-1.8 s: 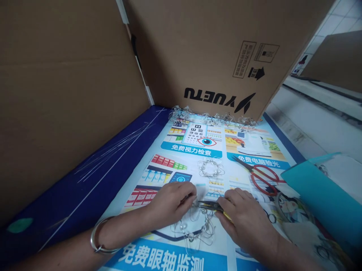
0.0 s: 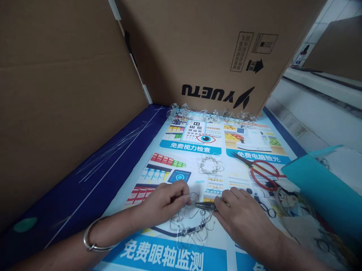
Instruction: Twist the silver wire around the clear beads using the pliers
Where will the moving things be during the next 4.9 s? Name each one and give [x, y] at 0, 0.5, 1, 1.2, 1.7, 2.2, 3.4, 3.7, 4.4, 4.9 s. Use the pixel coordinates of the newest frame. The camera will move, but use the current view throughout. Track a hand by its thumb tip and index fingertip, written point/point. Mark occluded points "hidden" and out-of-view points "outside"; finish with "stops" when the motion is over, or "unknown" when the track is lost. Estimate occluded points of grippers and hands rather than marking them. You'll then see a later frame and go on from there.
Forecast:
yellow-handled needle-nose pliers: [213, 206] [217, 207] [212, 213] [209, 213] [212, 216] [217, 217] [220, 209] [221, 208] [214, 199] [213, 199]
left hand: [188, 197]/[186, 201] [187, 196]/[187, 201] [186, 194]/[186, 200] [186, 196]/[187, 200] [187, 198]/[187, 201] [188, 197]/[187, 201] [185, 187]/[184, 193] [189, 199]/[192, 200] [190, 196]/[191, 200] [191, 202]/[190, 204]
right hand: [219, 211]/[218, 206] [220, 211]/[220, 205] [226, 221]/[220, 216] [218, 223]/[218, 215] [226, 223]/[217, 215] [226, 224]/[221, 216] [224, 216]/[225, 211] [225, 216]/[225, 209] [219, 203]/[217, 194] [223, 205]/[216, 195]

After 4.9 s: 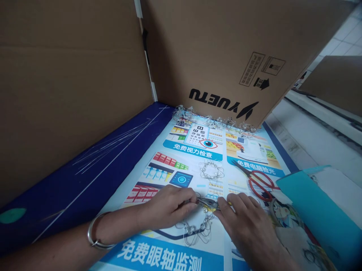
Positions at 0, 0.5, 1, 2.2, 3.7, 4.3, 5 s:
yellow-handled needle-nose pliers: [215, 205] [217, 210] [216, 213] [226, 213] stops
left hand: [195, 206]/[192, 207] [194, 207]/[194, 208] [194, 209]/[193, 210] [185, 183]/[187, 185] [184, 207]/[186, 204] [182, 204]/[184, 204] [184, 201]/[186, 204]
right hand: [224, 211]/[218, 201] [222, 217]/[220, 208] [221, 220]/[218, 210] [226, 221]/[225, 209] stops

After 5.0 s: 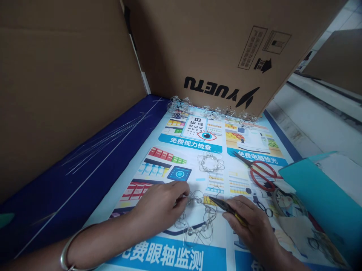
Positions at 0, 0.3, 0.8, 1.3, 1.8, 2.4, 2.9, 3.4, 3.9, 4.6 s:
yellow-handled needle-nose pliers: [226, 207] [226, 207] [224, 209] [227, 206] [225, 206] [222, 208] [222, 207] [232, 200] [240, 202] [249, 203]
left hand: [183, 196]/[185, 199] [187, 197]/[191, 197] [190, 196]/[198, 197] [190, 197]/[195, 200] [188, 197]/[191, 202] [183, 199]/[187, 203] [183, 202]/[188, 204] [188, 201]/[191, 206] [187, 201]/[188, 208] [187, 199]/[187, 206]
right hand: [227, 214]/[225, 201] [227, 214]/[224, 201] [226, 215]/[224, 204] [228, 213]/[225, 201] [228, 213]/[223, 202] [226, 215]/[223, 204] [226, 214]/[222, 204] [234, 207]/[231, 198] [245, 210]/[243, 202] [257, 212]/[257, 206]

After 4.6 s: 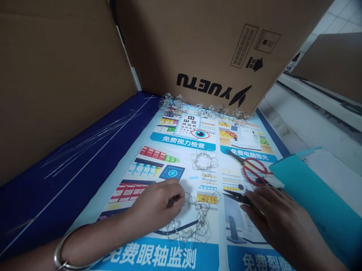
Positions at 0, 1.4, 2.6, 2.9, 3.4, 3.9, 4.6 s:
yellow-handled needle-nose pliers: [242, 199] [209, 206] [215, 210] [212, 208] [209, 205] [207, 206] [205, 205]
left hand: [180, 198]/[181, 205] [179, 198]/[181, 204] [185, 201]/[187, 206] [187, 201]/[189, 202] [187, 197]/[189, 201] [185, 197]/[185, 201] [185, 197]/[184, 201]
right hand: [249, 207]/[249, 202] [219, 209]/[214, 205] [227, 212]/[220, 207] [220, 211]/[217, 205] [221, 212]/[214, 201] [221, 214]/[213, 202] [218, 212]/[211, 204]

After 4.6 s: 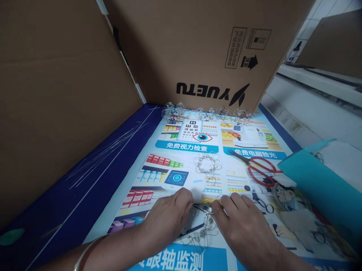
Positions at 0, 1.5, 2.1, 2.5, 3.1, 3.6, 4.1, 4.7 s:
yellow-handled needle-nose pliers: [209, 208] [211, 206] [211, 206] [209, 204] [209, 202] [213, 202] [212, 209] [219, 204]
left hand: [189, 201]/[189, 205] [186, 200]/[188, 204] [186, 199]/[189, 202] [184, 197]/[186, 201] [186, 195]/[186, 199] [186, 196]/[186, 198] [186, 202]/[188, 206] [185, 209]/[191, 210]
right hand: [222, 215]/[215, 207] [216, 211]/[215, 208] [216, 213]/[214, 208] [219, 209]/[212, 200] [223, 208]/[213, 197] [225, 207]/[218, 196] [226, 211]/[216, 204] [222, 210]/[222, 205]

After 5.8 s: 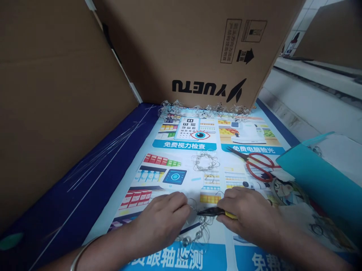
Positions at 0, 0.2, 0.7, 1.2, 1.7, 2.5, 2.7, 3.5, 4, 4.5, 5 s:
yellow-handled needle-nose pliers: [217, 212] [215, 213] [218, 208] [214, 206] [214, 201] [213, 196] [214, 189] [213, 191] [220, 189] [210, 193] [208, 194]
silver wire ring with clear beads: [191, 225] [190, 225] [190, 221] [193, 219] [196, 213] [197, 209] stops
left hand: [180, 210]/[182, 220] [180, 210]/[181, 219] [183, 200]/[185, 203] [182, 200]/[185, 203] [182, 198]/[183, 201] [180, 196]/[181, 197] [181, 195]/[182, 196] [181, 196]/[182, 196] [182, 196]/[185, 198] stops
right hand: [222, 216]/[223, 215] [219, 217]/[222, 216] [222, 213]/[222, 207] [220, 209]/[219, 205] [217, 207]/[217, 202] [216, 200]/[214, 194] [215, 194]/[214, 188] [215, 195]/[215, 192] [223, 194]/[221, 187] [217, 196]/[215, 195] [214, 198]/[214, 195]

